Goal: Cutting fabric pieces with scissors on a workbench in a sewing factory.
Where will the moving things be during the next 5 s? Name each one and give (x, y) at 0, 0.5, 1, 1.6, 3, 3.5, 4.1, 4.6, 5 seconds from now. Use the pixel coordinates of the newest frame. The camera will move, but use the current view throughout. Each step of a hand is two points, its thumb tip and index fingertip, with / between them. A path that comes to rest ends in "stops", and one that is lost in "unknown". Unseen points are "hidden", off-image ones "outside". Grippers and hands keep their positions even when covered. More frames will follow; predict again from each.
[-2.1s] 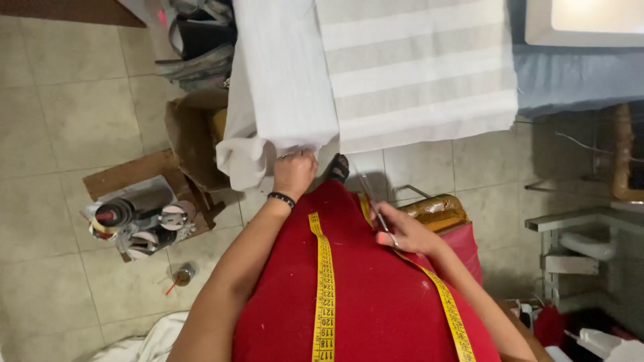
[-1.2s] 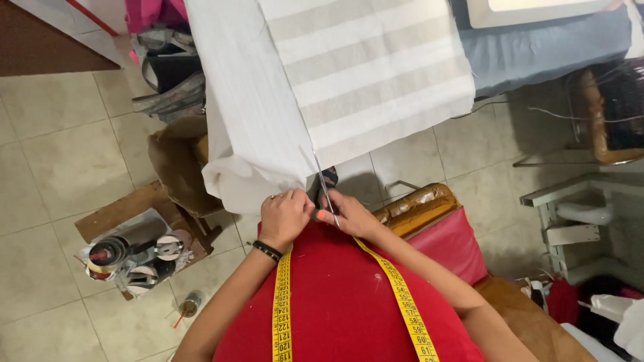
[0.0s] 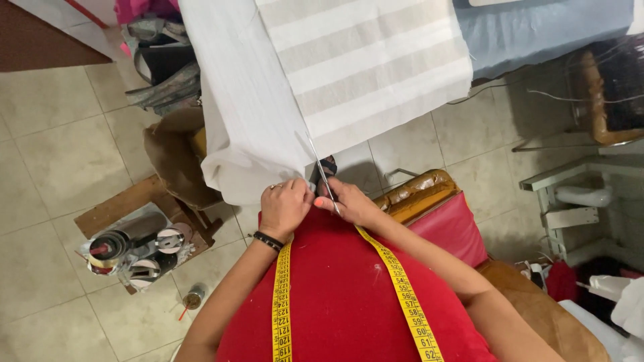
metal scissors: (324, 178) (324, 176) (316, 168) (304, 159) (276, 88) (267, 39) outside outside outside
large white fabric length: (247, 106) (246, 108) (242, 106) (238, 105) (231, 84) (232, 72) (223, 51) (211, 34) (209, 20)
left hand: (309, 190)/(300, 195) (308, 196)/(302, 196) (307, 194)/(300, 196) (306, 197)/(299, 199) (311, 188)/(302, 190) (305, 166)/(302, 169) (259, 151)/(266, 150) outside outside
right hand: (316, 202)/(326, 197) (313, 195)/(326, 196) (309, 182)/(321, 184) (296, 168)/(314, 175) (274, 112)/(299, 126) (263, 74)/(291, 97) (253, 36)/(281, 61) (253, 40)/(278, 58) (248, 26)/(271, 44)

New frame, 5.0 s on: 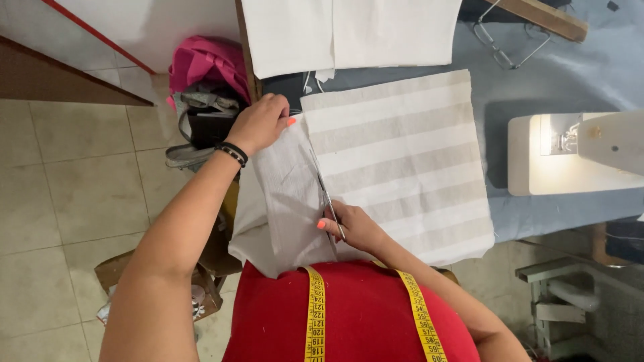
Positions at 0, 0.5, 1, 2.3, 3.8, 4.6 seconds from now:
metal scissors: (330, 203) (324, 183) (318, 157) (488, 127) (474, 103) (474, 103)
large white fabric length: (282, 199) (283, 195) (279, 195) (270, 242) (492, 352) (484, 353)
left hand: (287, 120)/(282, 119) (288, 112)/(289, 115) (289, 110)/(292, 111) (230, 255)/(237, 245) outside (340, 241)/(339, 217)
right hand: (317, 221)/(331, 225) (310, 195)/(324, 202) (305, 168)/(320, 177) (494, 158)/(497, 146) unknown

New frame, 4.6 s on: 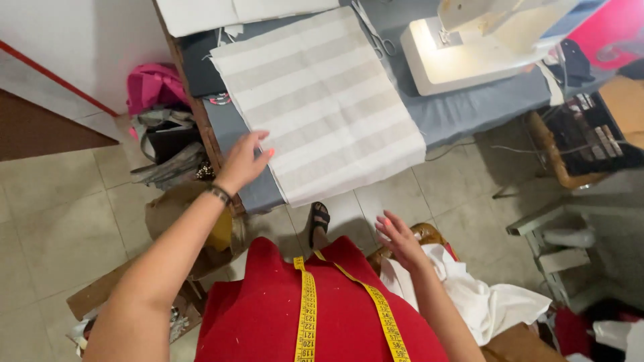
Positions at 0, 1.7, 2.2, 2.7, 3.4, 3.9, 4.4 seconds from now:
beige striped fabric piece: (317, 104) hidden hidden outside hidden hidden hidden
white rectangular fabric piece: hidden (345, 113) (345, 113) (307, 94) (316, 127) (316, 118) (319, 110)
right hand: (388, 225)/(386, 215) (360, 177)/(356, 184) (379, 142)/(400, 125) (389, 135)/(388, 140) (392, 91)/(381, 85) (405, 28)/(411, 24) (392, 22)/(390, 22)

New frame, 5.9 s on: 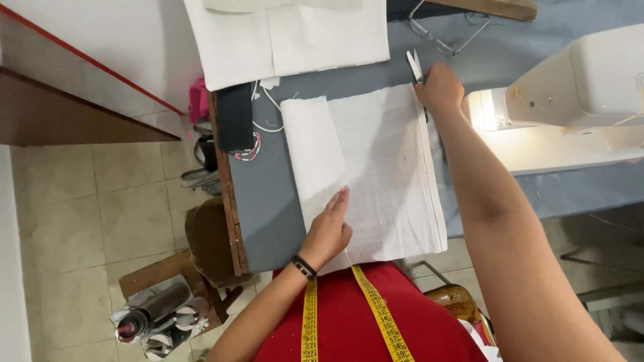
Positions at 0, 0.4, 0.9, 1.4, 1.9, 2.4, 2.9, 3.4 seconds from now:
metal scissors: (418, 73) (425, 51) (417, 196) (395, 227) (401, 239) (403, 234) (395, 238) (381, 247)
left hand: (340, 226)/(346, 191) (357, 226)/(358, 188) (374, 235)/(374, 193) (337, 125)/(361, 123) (334, 91)/(339, 102) (336, 100)/(334, 100) (317, 107)/(307, 106) (297, 108)/(289, 103)
right hand: (423, 89)/(427, 84) (428, 64)/(435, 60) (396, 196)/(397, 196) (373, 242)/(384, 241) (381, 249)/(392, 257) (384, 243)/(403, 259) (382, 243)/(403, 258) (373, 252)/(395, 265)

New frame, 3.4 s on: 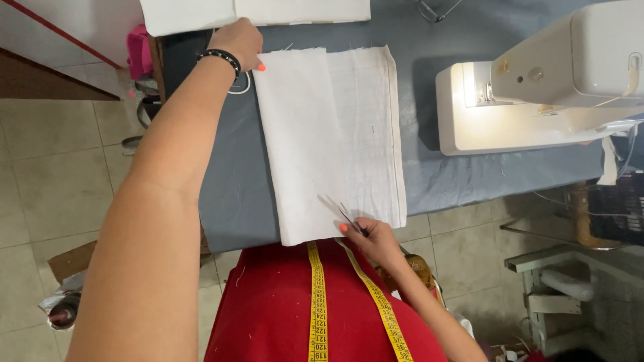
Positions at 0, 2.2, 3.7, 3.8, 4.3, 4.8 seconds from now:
metal scissors: (352, 222) (423, 196) (422, 172) (418, 172) (435, 181) (412, 207)
white rectangular fabric piece: (330, 143) (370, 118) (358, 124) (360, 125) (352, 121) (357, 125)
black smartphone: (181, 60) (183, 73) (192, 100) stops
left hand: (259, 63)/(249, 56) (211, 83)/(165, 63) (270, 85)/(267, 80) (270, 79)/(271, 75) (259, 80)/(250, 80) (253, 90)/(246, 83)
right hand: (342, 227)/(364, 240) (412, 226)/(403, 211) (405, 185)/(426, 185) (403, 183)/(421, 184) (410, 195)/(424, 199) (378, 213)/(391, 220)

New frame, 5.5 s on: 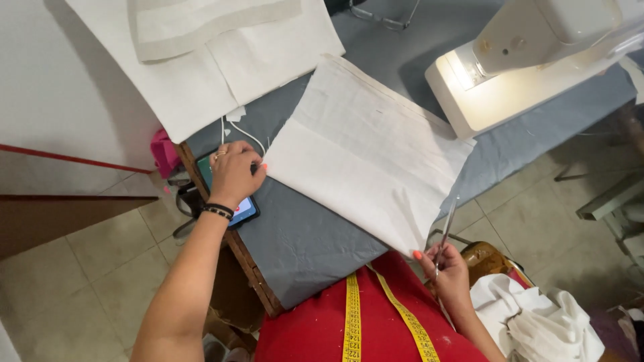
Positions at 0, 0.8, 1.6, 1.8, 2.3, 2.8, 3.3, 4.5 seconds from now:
metal scissors: (444, 236) (452, 184) (423, 125) (454, 152) (474, 239) (460, 223) (445, 225) (439, 227)
white rectangular fabric piece: (367, 153) (376, 158) (352, 133) (341, 133) (339, 133) (335, 134) (339, 128) (340, 134)
left hand: (262, 166)/(258, 173) (310, 129)/(290, 121) (281, 122)/(274, 85) (324, 144)/(320, 114) (406, 188)/(413, 166) (423, 195)/(438, 178) (402, 200)/(420, 184) (399, 198)/(419, 189)
right hand: (417, 254)/(431, 257) (433, 207)/(457, 198) (431, 148)/(439, 144) (436, 178)/(453, 170) (475, 271)/(489, 242) (476, 248)/(487, 222) (460, 249)/(469, 223) (449, 259)/(466, 230)

